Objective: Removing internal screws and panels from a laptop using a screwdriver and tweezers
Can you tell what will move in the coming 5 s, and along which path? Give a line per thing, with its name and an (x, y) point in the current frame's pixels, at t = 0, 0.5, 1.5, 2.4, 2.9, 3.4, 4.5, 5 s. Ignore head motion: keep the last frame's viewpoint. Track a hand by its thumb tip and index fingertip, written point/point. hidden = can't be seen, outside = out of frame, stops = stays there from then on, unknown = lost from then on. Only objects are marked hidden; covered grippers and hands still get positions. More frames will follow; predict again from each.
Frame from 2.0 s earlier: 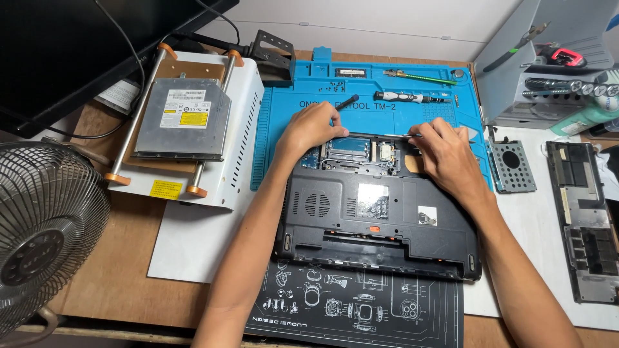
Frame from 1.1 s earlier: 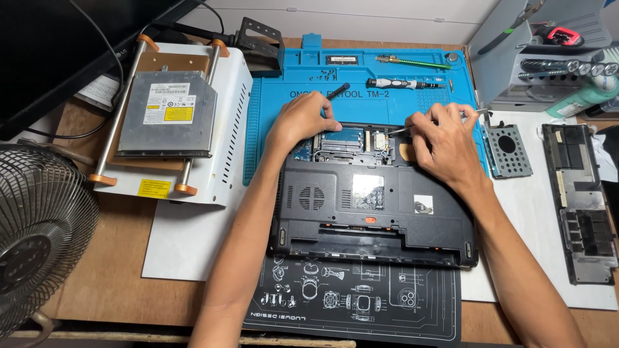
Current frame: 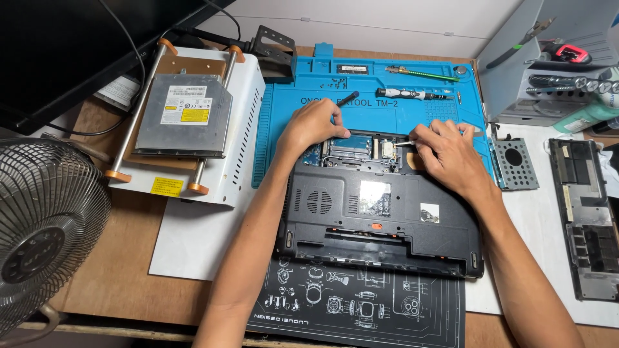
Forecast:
metal tweezers: (411, 143) (408, 143) (413, 135) (418, 150) (417, 153) (417, 154) (414, 154) (412, 154)
right hand: (419, 145)/(419, 148) (415, 147)/(418, 149) (415, 140)/(414, 136) (433, 151)/(429, 154) (421, 159)/(413, 159) (420, 160)/(420, 164) (414, 160)/(419, 160) (415, 160)/(415, 159)

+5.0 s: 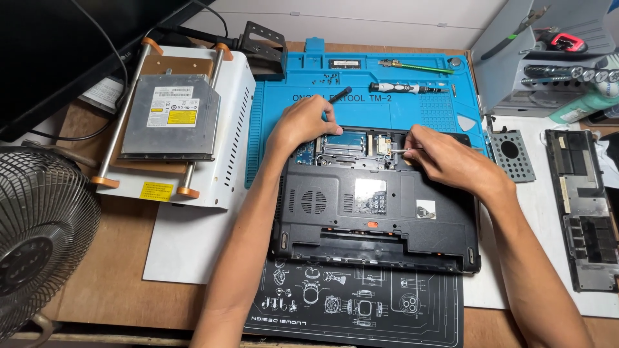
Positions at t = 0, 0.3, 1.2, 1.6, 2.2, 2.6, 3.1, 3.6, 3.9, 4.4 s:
black screwdriver with blue cap: (337, 98) (336, 97) (336, 97) (337, 98) (338, 96) (348, 91) (415, 83) (439, 103) (449, 100) (423, 104)
metal tweezers: (405, 151) (405, 150) (425, 134) (453, 111) (441, 113) stops
left hand: (340, 133)/(334, 131) (339, 133)/(334, 131) (342, 132)/(330, 133) (343, 132)/(331, 132) (341, 126)/(342, 121) (358, 109)/(358, 65) (407, 100)/(406, 106) (431, 118)/(432, 123) (429, 123)/(438, 120) (411, 119)/(415, 120)
right hand: (409, 156)/(410, 155) (409, 155)/(409, 155) (427, 140)/(436, 139) (453, 119)/(458, 120) (445, 118)/(440, 106) (445, 113)/(444, 102) (430, 82)/(431, 62) (456, 88)/(469, 81) (477, 80)/(477, 70) (444, 85)/(442, 80)

